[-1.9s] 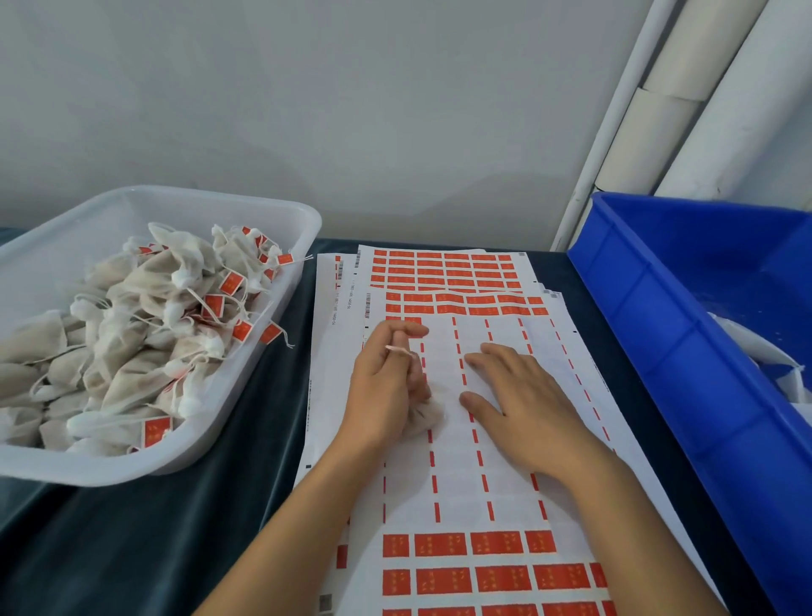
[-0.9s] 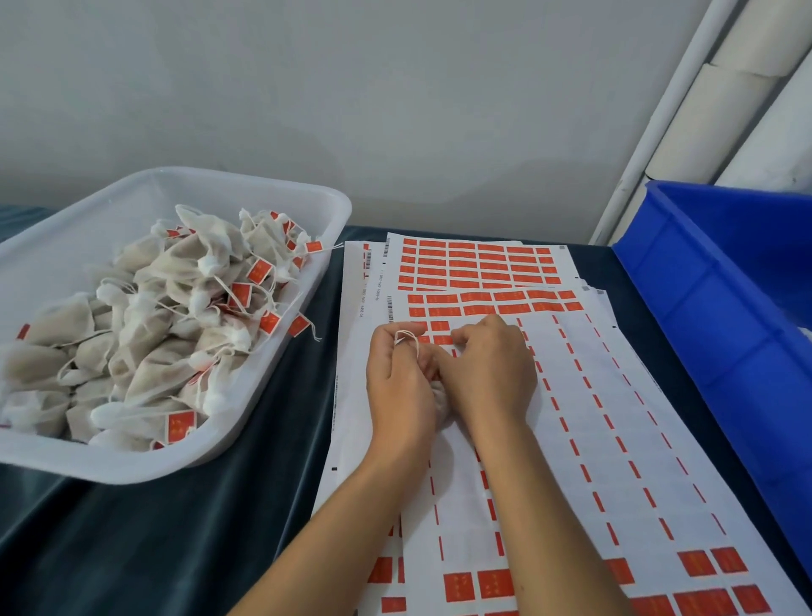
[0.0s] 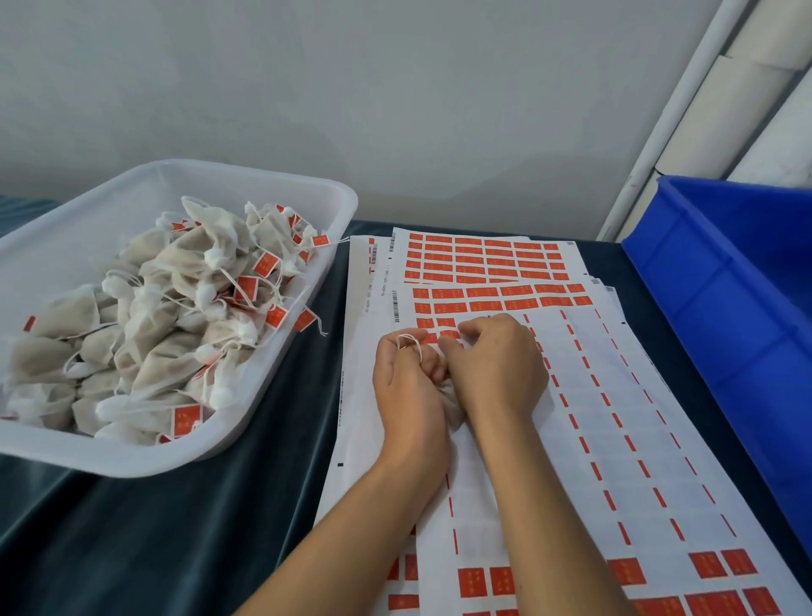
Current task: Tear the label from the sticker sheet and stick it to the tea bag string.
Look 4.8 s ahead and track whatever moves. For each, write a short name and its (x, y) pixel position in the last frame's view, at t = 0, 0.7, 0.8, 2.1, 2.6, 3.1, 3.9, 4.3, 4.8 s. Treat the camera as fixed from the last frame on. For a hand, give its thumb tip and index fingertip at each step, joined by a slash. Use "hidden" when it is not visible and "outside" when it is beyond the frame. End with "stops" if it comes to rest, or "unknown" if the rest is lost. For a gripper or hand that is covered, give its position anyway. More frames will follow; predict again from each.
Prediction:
white tea bag with string: (450, 404) (438, 390) (437, 390) (456, 404) (463, 406) (473, 407) hidden hidden (468, 394)
red label: (435, 323) (435, 323) (435, 323) (435, 323) (435, 323) (435, 323) (454, 311) stops
left hand: (412, 358)/(426, 344) (398, 372)/(409, 370) (400, 376)/(411, 372) (410, 371)/(427, 369) (415, 371)/(435, 368) (428, 358)/(450, 355) (453, 347)/(437, 309) (453, 348)/(440, 312) (440, 347)/(435, 313)
right hand: (446, 322)/(470, 318) (441, 325)/(467, 334) (441, 325)/(465, 331) (448, 326)/(471, 313) (466, 324)/(477, 299) (484, 325)/(483, 311) (475, 309)/(486, 294) (472, 314)/(481, 302) (464, 308)/(489, 295)

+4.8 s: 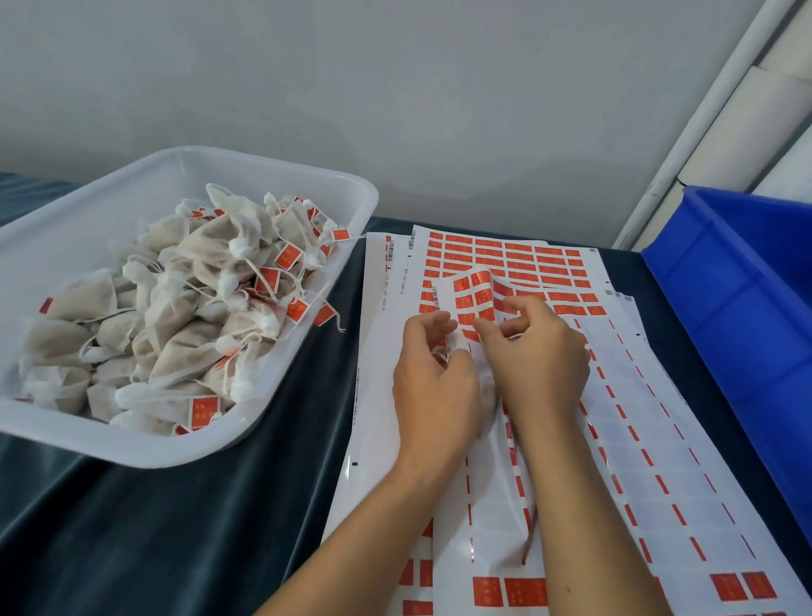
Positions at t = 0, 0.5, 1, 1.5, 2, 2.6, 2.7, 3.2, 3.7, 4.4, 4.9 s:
white tea bag with string: (486, 400) (489, 399) (495, 406) (495, 405) (496, 406) (496, 405) (493, 404) (484, 400) (463, 400) (466, 407) (470, 385)
red label: (477, 316) (498, 306) (504, 307) (503, 309) (507, 308) (511, 305) (510, 303) (537, 298) (563, 265) (488, 304) (534, 290)
left hand: (459, 350)/(456, 315) (466, 340)/(434, 309) (471, 352)/(450, 307) (472, 356)/(456, 310) (479, 355)/(462, 310) (476, 351)/(460, 309) (471, 348)/(456, 309) (454, 343)/(439, 307) (433, 331)/(419, 298) (393, 311)/(407, 282) (449, 307)/(454, 292)
right hand: (483, 311)/(508, 299) (506, 310)/(512, 308) (509, 308)/(521, 298) (514, 312)/(524, 299) (514, 313)/(523, 303) (516, 309)/(526, 303) (514, 311)/(524, 303) (543, 300)/(550, 297) (563, 266)/(570, 266) (441, 347)/(504, 271) (478, 333)/(543, 267)

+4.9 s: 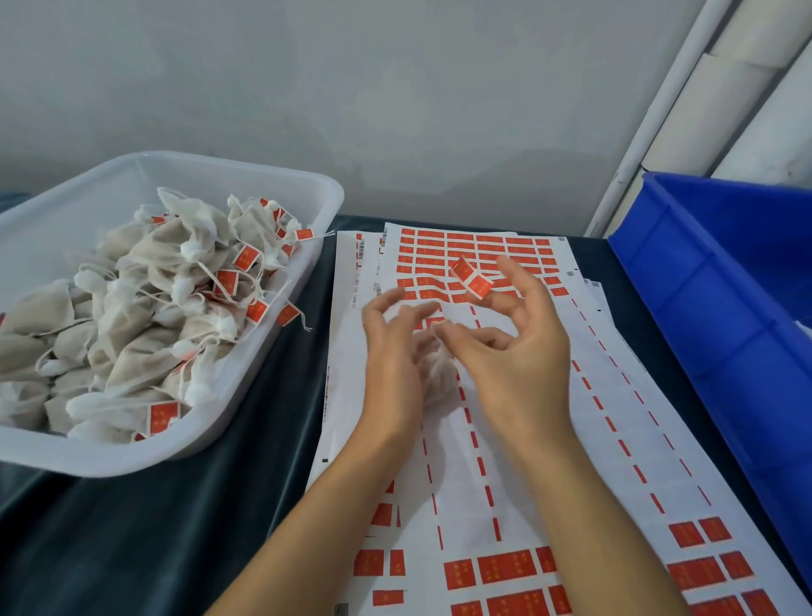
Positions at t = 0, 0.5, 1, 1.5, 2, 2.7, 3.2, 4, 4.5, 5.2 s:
white tea bag with string: (435, 376) (459, 396) (464, 404) (462, 400) (462, 403) (465, 406) hidden hidden (469, 409) (467, 409)
red label: (471, 277) (546, 262) (568, 301) (546, 318) (515, 324) (519, 319) (503, 327) (496, 328) (493, 339) (492, 344)
left hand: (411, 300)/(417, 286) (492, 338)/(501, 357) (482, 344)/(497, 367) (469, 334)/(491, 351) (468, 332)/(486, 346) (474, 328)/(499, 340) (483, 332)/(501, 344) (495, 332)/(508, 349) (493, 332)/(499, 356) (484, 337)/(492, 355)
right hand: (440, 324)/(499, 256) (510, 297)/(573, 246) (530, 321)/(590, 289) (548, 321)/(557, 308) (525, 329)/(524, 324) (524, 329)/(521, 328) (513, 331)/(511, 329) (507, 336)/(517, 323) (516, 330)/(490, 338) (518, 330)/(498, 335)

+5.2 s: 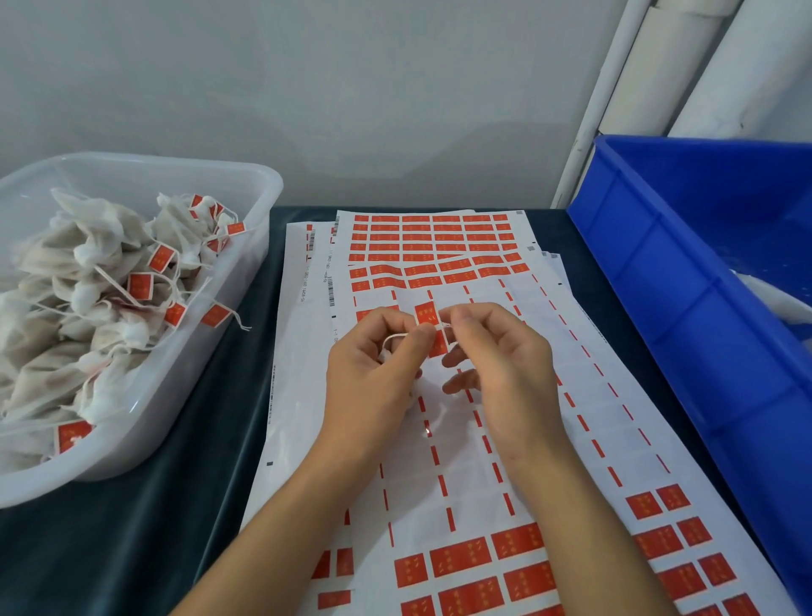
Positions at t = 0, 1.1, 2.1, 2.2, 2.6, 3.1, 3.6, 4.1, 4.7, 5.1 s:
white tea bag with string: (410, 396) hidden (394, 405) (394, 405) (394, 406) (391, 405) (392, 406) (402, 402) stops
red label: (431, 326) (432, 326) (441, 349) (440, 350) (441, 350) (430, 345) (432, 345) (437, 347) (437, 354) (433, 359)
left hand: (424, 319)/(432, 338) (434, 327)/(433, 312) (426, 333)/(436, 346) (427, 334)/(437, 348) (429, 335)/(438, 348) (420, 326)/(430, 340) (420, 329)/(427, 347) (423, 338)/(431, 350) (424, 343)/(432, 350) (422, 346)/(432, 357)
right hand: (456, 309)/(437, 316) (447, 318)/(442, 323) (454, 314)/(452, 322) (455, 313)/(451, 323) (453, 314)/(450, 321) (437, 336)/(437, 311) (454, 331)/(443, 312) (442, 328)/(436, 334) (442, 335)/(435, 343) (437, 338)/(432, 348)

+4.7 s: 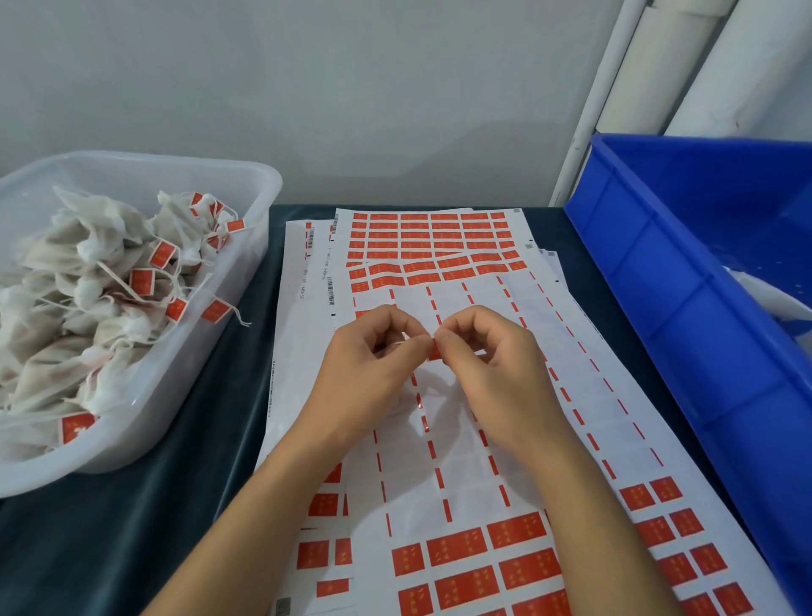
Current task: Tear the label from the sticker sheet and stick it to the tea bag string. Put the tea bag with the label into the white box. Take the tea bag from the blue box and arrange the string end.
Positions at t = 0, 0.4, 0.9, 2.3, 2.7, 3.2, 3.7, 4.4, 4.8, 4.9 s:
white tea bag with string: (403, 398) (403, 398) hidden (141, 235) (184, 223) (127, 225) stops
left hand: (422, 338)/(430, 345) (419, 341)/(429, 352) (420, 338)/(424, 351) (113, 237)/(123, 234) (139, 224)/(155, 199) (416, 360)/(423, 345) (422, 374)/(425, 335) (479, 399)/(481, 369) stops
right hand: (439, 331)/(432, 339) (434, 333)/(430, 343) (431, 334)/(427, 344) (302, 444)/(290, 382) (311, 438)/(307, 371) (400, 347)/(407, 331) (613, 220)/(590, 240) (804, 355)/(789, 353) outside outside

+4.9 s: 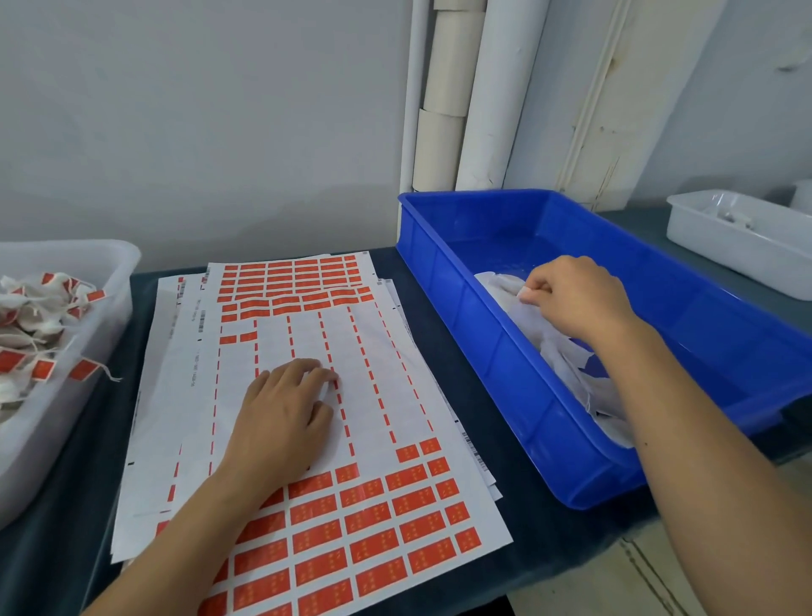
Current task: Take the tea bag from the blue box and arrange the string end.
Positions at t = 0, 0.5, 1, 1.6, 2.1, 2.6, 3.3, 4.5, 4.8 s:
white tea bag with string: (527, 316) (457, 275) (306, 384) (299, 359) (298, 371) (301, 365) (299, 378) (299, 375) (311, 378)
left hand: (330, 394)/(334, 374) (336, 382)/(334, 359) (317, 365)/(324, 370) (327, 375)/(314, 362) (289, 347)/(308, 366) (288, 346)/(303, 375) (308, 351)/(326, 378) (300, 355)/(321, 370) (308, 358)/(331, 383)
right hand: (525, 289)/(530, 301) (442, 227)/(441, 245) (283, 333)/(280, 337) (309, 342)/(329, 351) (326, 314)/(315, 337) (333, 286)/(313, 301) (351, 267)/(335, 290) (321, 341)/(313, 336) (333, 337)/(330, 331)

